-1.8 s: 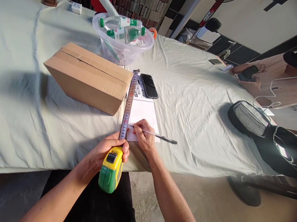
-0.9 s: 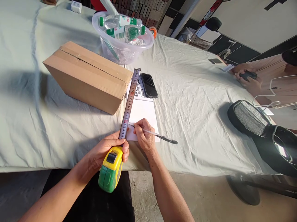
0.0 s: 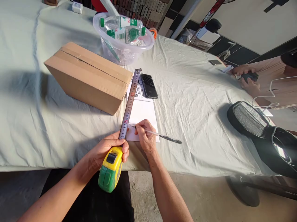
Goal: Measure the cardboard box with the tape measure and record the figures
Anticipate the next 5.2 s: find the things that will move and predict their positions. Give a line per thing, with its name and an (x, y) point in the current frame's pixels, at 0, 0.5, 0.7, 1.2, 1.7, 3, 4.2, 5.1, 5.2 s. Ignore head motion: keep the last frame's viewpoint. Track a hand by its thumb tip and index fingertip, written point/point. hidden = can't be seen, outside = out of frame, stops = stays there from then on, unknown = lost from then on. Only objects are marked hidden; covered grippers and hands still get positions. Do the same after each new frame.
yellow and green tape measure: (111, 168) (98, 191) (82, 201) (62, 200) (60, 216) outside (15, 186) (93, 190) (94, 189)
black and clear pen: (155, 134) (163, 131) (133, 117) (122, 113) (121, 116) (139, 119) (141, 113) (147, 110) (149, 110)
brown cardboard box: (89, 77) (89, 77) (89, 77) (82, 84) (79, 95) (90, 103) (102, 94) (107, 81) (106, 80)
left hand: (125, 140)/(129, 139) (121, 158)/(126, 159) (104, 164)/(111, 163) (77, 169)/(83, 168) (74, 183)/(82, 180) (23, 160)/(29, 162) (56, 149)/(60, 149) (101, 155)/(103, 154) (101, 154)/(103, 153)
right hand: (139, 125)/(138, 129) (148, 112)/(145, 115) (119, 112)/(134, 103) (110, 114)/(123, 102) (111, 116)/(121, 105) (123, 119)/(134, 105) (130, 108)/(137, 103) (139, 102)/(141, 103) (141, 102)/(140, 103)

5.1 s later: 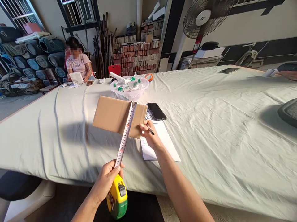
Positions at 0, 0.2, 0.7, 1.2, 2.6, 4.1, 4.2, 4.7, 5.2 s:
yellow and green tape measure: (118, 196) (119, 196) (122, 196) (118, 201) (132, 174) (132, 177) stops
black and clear pen: (150, 129) (151, 129) (152, 130) (144, 133) (168, 154) stops
brown cardboard box: (120, 117) (119, 116) (119, 115) (118, 117) (112, 116) stops
left hand: (122, 166)/(124, 168) (122, 165)/(124, 167) (124, 166)/(127, 169) (123, 169)/(125, 172) (141, 154)/(139, 155) (142, 155)/(143, 153) stops
right hand: (141, 124)/(146, 126) (142, 124)/(145, 126) (142, 124)/(145, 126) (134, 128)/(142, 125) (150, 147)/(150, 150) stops

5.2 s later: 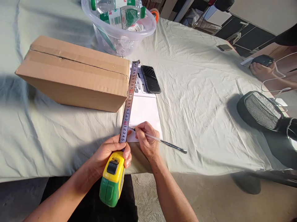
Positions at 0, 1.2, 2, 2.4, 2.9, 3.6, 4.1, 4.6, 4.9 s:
yellow and green tape measure: (113, 177) (113, 177) (113, 182) (95, 210) outside outside outside outside outside
black and clear pen: (158, 139) (159, 140) (166, 141) (144, 128) (141, 170) (175, 204) (176, 198) (110, 125) (120, 115)
brown cardboard box: (78, 73) (78, 73) (78, 73) (78, 73) (78, 73) (78, 73) (78, 73) (71, 94) (73, 91)
left hand: (126, 144)/(129, 142) (126, 144)/(127, 144) (128, 149)/(134, 145) (111, 174)/(117, 172) (72, 179)/(83, 172) (148, 198)/(155, 167) (128, 185)/(138, 178) (65, 184)/(76, 177) (65, 183)/(76, 180)
right hand: (139, 129)/(137, 134) (141, 129)/(138, 132) (153, 123)/(147, 122) (126, 126)/(136, 111) (127, 146)/(118, 143) (156, 175)/(142, 172) (159, 166)/(150, 158) (94, 133)/(109, 111) (111, 121)/(118, 108)

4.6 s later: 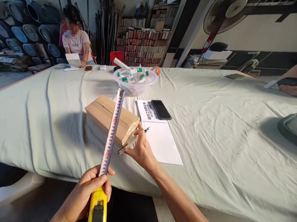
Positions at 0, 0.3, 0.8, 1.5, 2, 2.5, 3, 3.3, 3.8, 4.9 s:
yellow and green tape measure: (98, 205) (97, 203) (103, 214) outside outside (61, 211) (48, 155) (49, 153) (109, 200) (114, 213)
black and clear pen: (133, 141) (139, 135) (144, 135) (144, 136) (148, 136) (158, 138) (155, 139) (155, 139) (154, 131) (145, 131)
brown cardboard box: (112, 120) (112, 119) (115, 121) (115, 122) (117, 121) (120, 130) (124, 133) (123, 132) (124, 120) (120, 110)
left hand: (106, 174)/(112, 173) (106, 174)/(112, 175) (113, 187)/(117, 190) (113, 191)/(117, 194) (110, 187)/(115, 191) (92, 178)/(93, 181) (74, 143)/(77, 148) (74, 141)/(77, 148) (118, 172)/(119, 174) (120, 176)/(123, 181)
right hand: (121, 146)/(132, 131) (133, 139)/(137, 130) (137, 140)/(142, 131) (136, 142)/(141, 130) (139, 141)/(145, 128) (149, 140)/(152, 130) (148, 142)/(146, 128) (147, 141)/(146, 129) (147, 131)/(150, 128) (137, 131)/(145, 126)

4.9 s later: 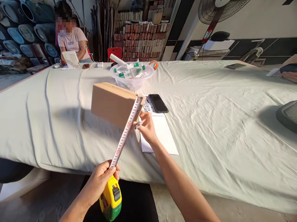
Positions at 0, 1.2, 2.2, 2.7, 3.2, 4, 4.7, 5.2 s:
yellow and green tape measure: (111, 197) (138, 164) (137, 161) (136, 162) stops
black and clear pen: (140, 123) (173, 154) (173, 150) (172, 151) (174, 151) stops
left hand: (117, 165)/(120, 171) (140, 145)/(140, 149) (141, 144)/(142, 149) stops
right hand: (133, 124)/(140, 119) (151, 144)/(152, 144) (150, 144)/(151, 145) (150, 145)/(151, 145) (152, 144)/(153, 144) stops

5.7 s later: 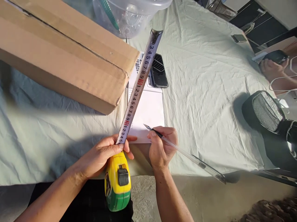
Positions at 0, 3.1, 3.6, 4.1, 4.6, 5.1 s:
yellow and green tape measure: (118, 181) hidden hidden hidden outside outside
black and clear pen: (182, 152) (115, 102) (124, 114) (124, 117) (125, 120) (135, 122)
brown cardboard box: (67, 54) (61, 66) (63, 83) (64, 86) (63, 84) (71, 82)
right hand: (153, 131)/(153, 132) (96, 112)/(117, 89) (108, 120)/(124, 104) (109, 122)/(123, 105) (107, 126)/(124, 105) (113, 128)/(136, 103)

